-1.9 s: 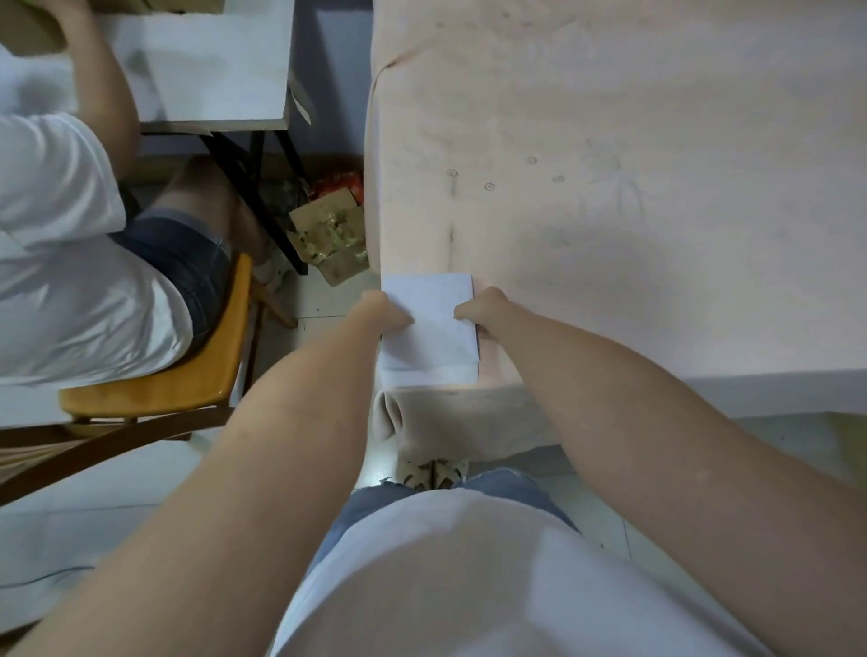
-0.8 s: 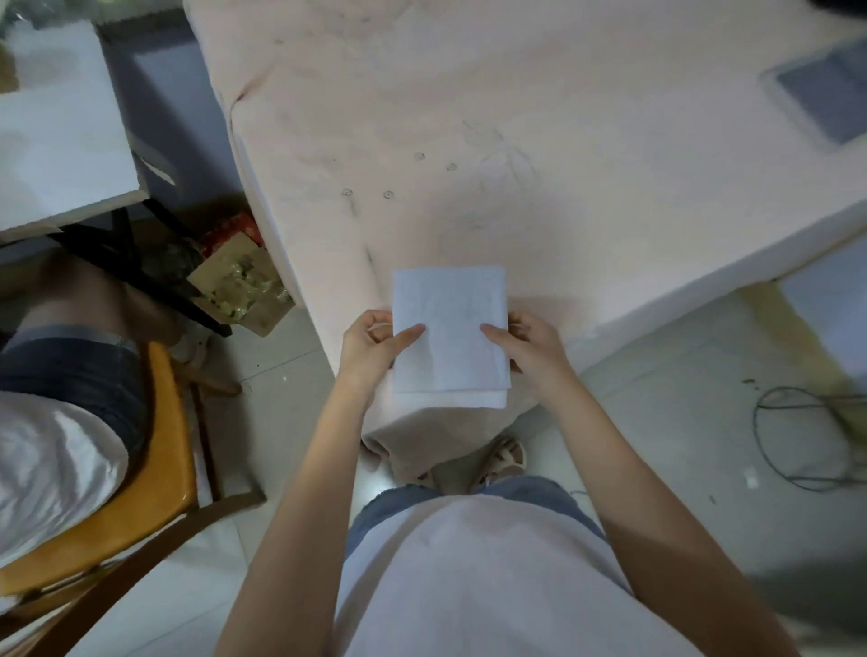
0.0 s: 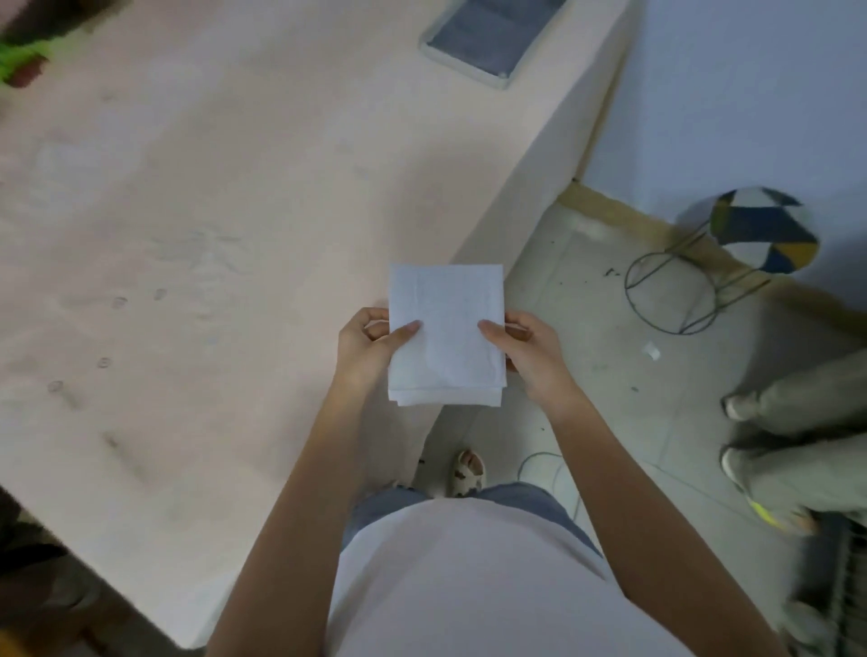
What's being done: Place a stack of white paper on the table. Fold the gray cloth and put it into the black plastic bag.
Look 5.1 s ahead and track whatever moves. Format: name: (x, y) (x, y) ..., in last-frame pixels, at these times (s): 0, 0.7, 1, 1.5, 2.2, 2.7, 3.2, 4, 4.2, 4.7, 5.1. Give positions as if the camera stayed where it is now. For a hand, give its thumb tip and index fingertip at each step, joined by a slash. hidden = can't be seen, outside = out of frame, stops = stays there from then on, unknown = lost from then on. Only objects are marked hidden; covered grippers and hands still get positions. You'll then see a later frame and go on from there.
stack of white paper: (447, 335) (580, 246) (596, 182) (603, 106) (563, 23) (492, 51) (437, 79) (430, 89) (429, 83) (431, 92) (431, 92)
left hand: (417, 323)/(397, 318) (565, 222)/(547, 215) (583, 158)/(564, 156) (589, 87)/(572, 90) (545, 17)/(530, 25) (476, 59)/(466, 67) (417, 91)/(413, 96) (410, 102)/(392, 113) (416, 75)/(392, 68) (419, 82)/(395, 92) (432, 79)/(405, 77)
right hand: (482, 323)/(487, 319) (614, 248)/(611, 253) (629, 181)/(631, 180) (635, 98)/(638, 97) (579, 8)/(577, 16) (499, 38)/(498, 37) (449, 62)/(452, 63) (443, 60)/(431, 62) (418, 71)/(397, 57) (420, 71)/(400, 62) (443, 73)/(425, 69)

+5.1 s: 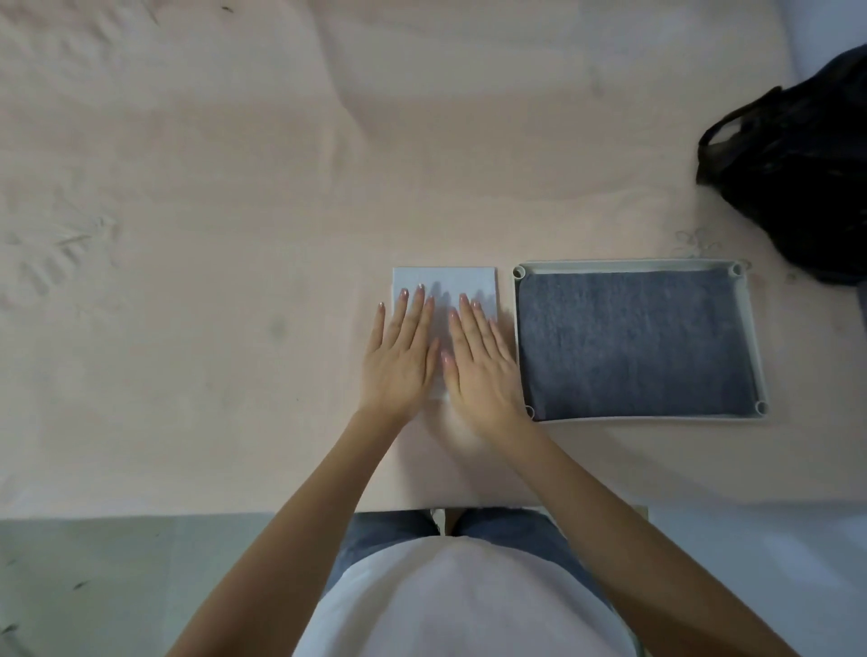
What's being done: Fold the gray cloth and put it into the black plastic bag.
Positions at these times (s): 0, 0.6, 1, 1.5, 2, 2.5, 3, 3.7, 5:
gray cloth: (635, 343) (635, 343) (635, 343) (635, 343) (635, 343) (635, 343) (613, 338) (605, 330) (594, 374)
left hand: (431, 337)/(423, 298) (435, 371)/(426, 328) (543, 390)/(547, 343) (570, 381)/(548, 336) (561, 375)/(536, 334) (694, 344)/(690, 309) (724, 308)/(706, 295) (685, 295)/(665, 275) (622, 321)/(600, 287)
right hand: (448, 346)/(460, 310) (458, 375)/(467, 333) (612, 387)/(639, 351) (727, 376)/(763, 336) (721, 368)/(753, 328) (745, 391)/(754, 386) (728, 381)/(738, 385) (684, 394)/(700, 345) (622, 322)/(621, 279)

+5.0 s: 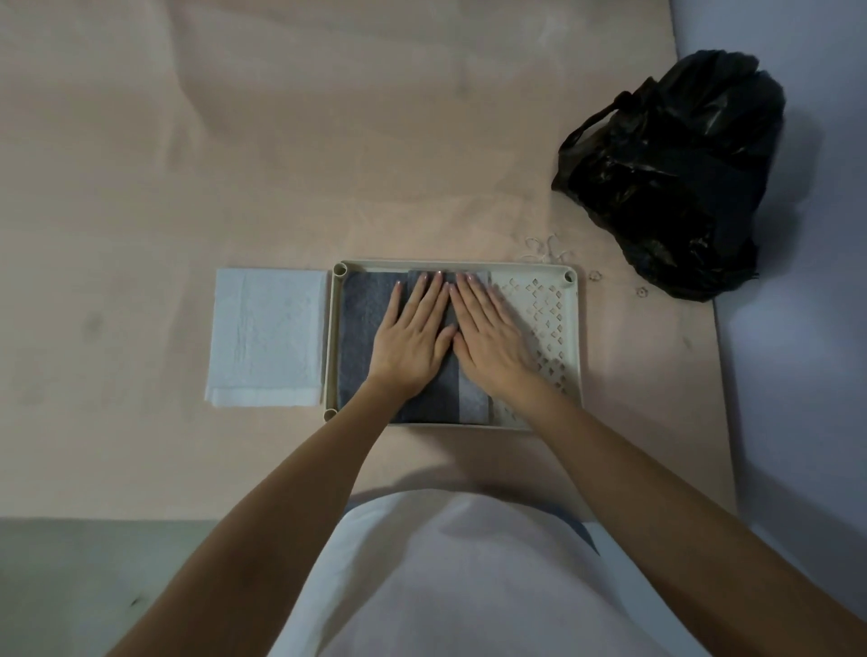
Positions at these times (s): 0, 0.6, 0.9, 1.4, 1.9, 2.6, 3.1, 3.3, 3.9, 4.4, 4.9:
gray cloth: (427, 379) (440, 360) (417, 333) (421, 333) (417, 340) (425, 333) (463, 342) (452, 325) (452, 342) (465, 327) (499, 346)
left hand: (451, 326)/(441, 290) (440, 316)/(415, 278) (450, 390)/(445, 326) (426, 392)/(435, 330) (400, 419)/(428, 393) (448, 378)/(449, 330) (457, 344)/(460, 308) (376, 295)/(368, 276) (392, 291)/(384, 298) (438, 279)/(429, 284) (511, 278)/(499, 303)
right hand: (452, 327)/(459, 283) (461, 328)/(480, 281) (461, 388)/(467, 328) (468, 397)/(458, 343) (499, 426)/(472, 399) (476, 337)/(490, 334) (508, 331)/(529, 319) (407, 354)/(425, 345) (379, 359)/(401, 357) (415, 356)/(435, 372) (509, 372)/(527, 392)

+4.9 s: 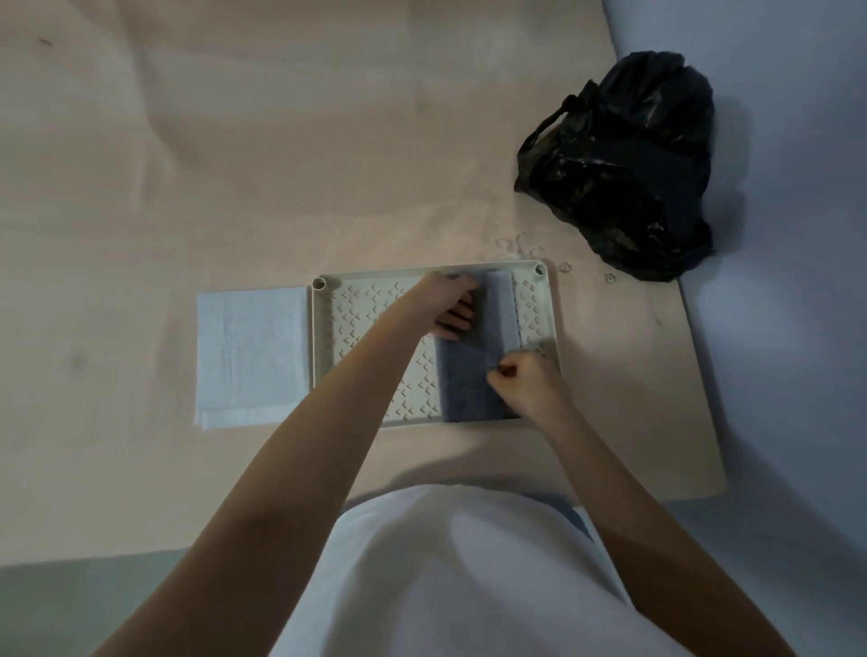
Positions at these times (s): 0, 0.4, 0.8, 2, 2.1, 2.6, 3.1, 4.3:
gray cloth: (478, 347) (476, 341) (472, 342) (462, 341) (462, 340) (457, 339) (471, 343) (433, 356)
left hand: (483, 281)/(475, 305) (407, 299)/(420, 290) (448, 321)/(451, 285) (466, 346)/(457, 304) (465, 345)/(457, 303) (451, 339)/(439, 293) (461, 338)/(450, 297) (426, 333)/(408, 289)
right hand: (491, 372)/(509, 389) (494, 367)/(506, 371) (491, 368)/(502, 371) (471, 334)/(477, 300) (473, 326)/(480, 299) (448, 313)/(456, 310) (477, 320)/(481, 324) (429, 339)/(434, 294)

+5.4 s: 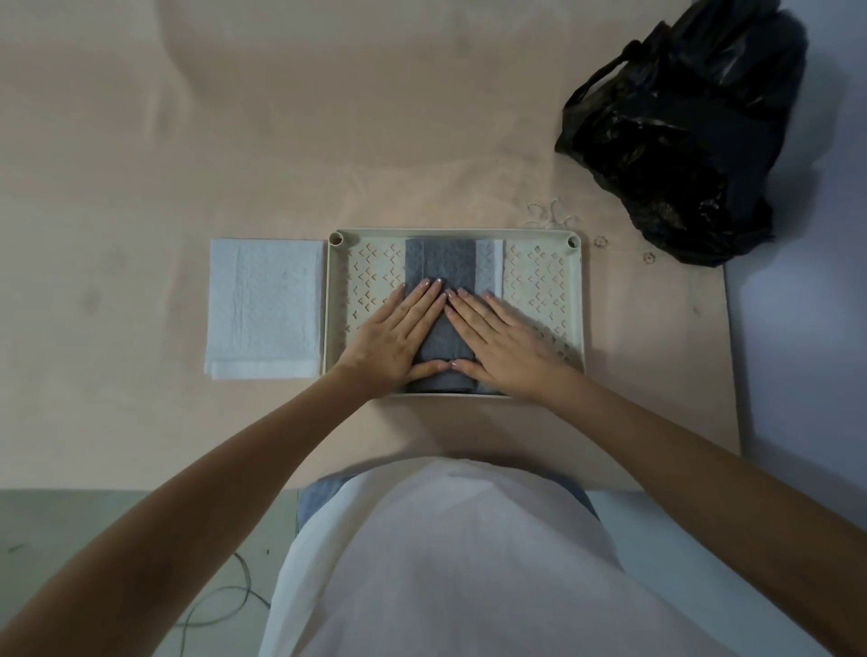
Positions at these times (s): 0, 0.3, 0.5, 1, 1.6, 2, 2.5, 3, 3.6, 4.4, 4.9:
gray cloth: (451, 322) (453, 319) (454, 316) (456, 314) (458, 306) (460, 303) (460, 323) (463, 326) (455, 334) (455, 332) (458, 319)
left hand: (446, 362)/(433, 297) (449, 360)/(439, 290) (411, 308)/(395, 273) (432, 308)/(416, 299) (403, 266)/(422, 284) (419, 263)/(430, 276) (426, 325)/(426, 294) (442, 317)/(446, 275) (458, 344)/(453, 292) (455, 348)/(451, 289) (432, 382)/(441, 328)
right hand: (452, 360)/(455, 305) (457, 355)/(452, 299) (511, 299)/(515, 275) (480, 310)/(501, 311) (516, 254)/(491, 278) (497, 258)/(480, 276) (482, 311)/(495, 284) (477, 338)/(492, 292) (451, 346)/(459, 286) (453, 349)/(458, 291) (468, 382)/(450, 331)

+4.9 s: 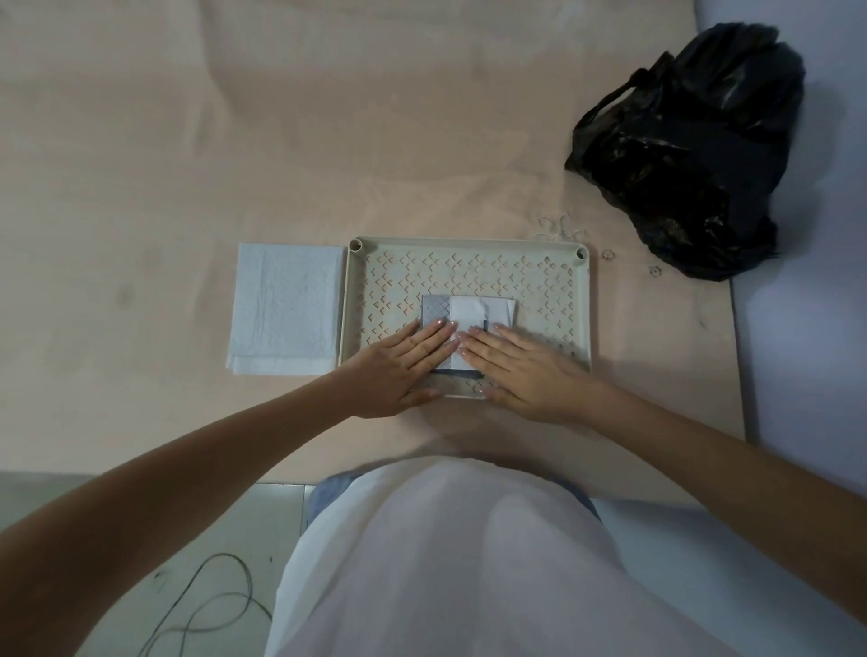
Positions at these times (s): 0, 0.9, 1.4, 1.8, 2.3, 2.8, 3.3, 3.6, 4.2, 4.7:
gray cloth: (467, 325) (465, 328) (472, 334) (473, 326) (498, 329) (611, 265) (672, 208) (673, 201) (664, 202) (669, 210)
left hand: (440, 385)/(451, 335) (440, 325)/(417, 318) (446, 330)/(424, 313) (453, 322)/(444, 307) (482, 328)/(463, 307) (600, 244)/(582, 218) (648, 189)/(633, 157) (648, 188)/(645, 156) (628, 234)/(643, 213) (633, 240)/(654, 195)
right hand: (476, 387)/(460, 337) (473, 379)/(458, 338) (495, 315)/(526, 277) (484, 332)/(499, 315) (525, 325)/(525, 320) (646, 268)/(631, 268) (700, 218)/(702, 225) (687, 204)/(706, 204) (625, 236)/(645, 225) (630, 245)/(651, 215)

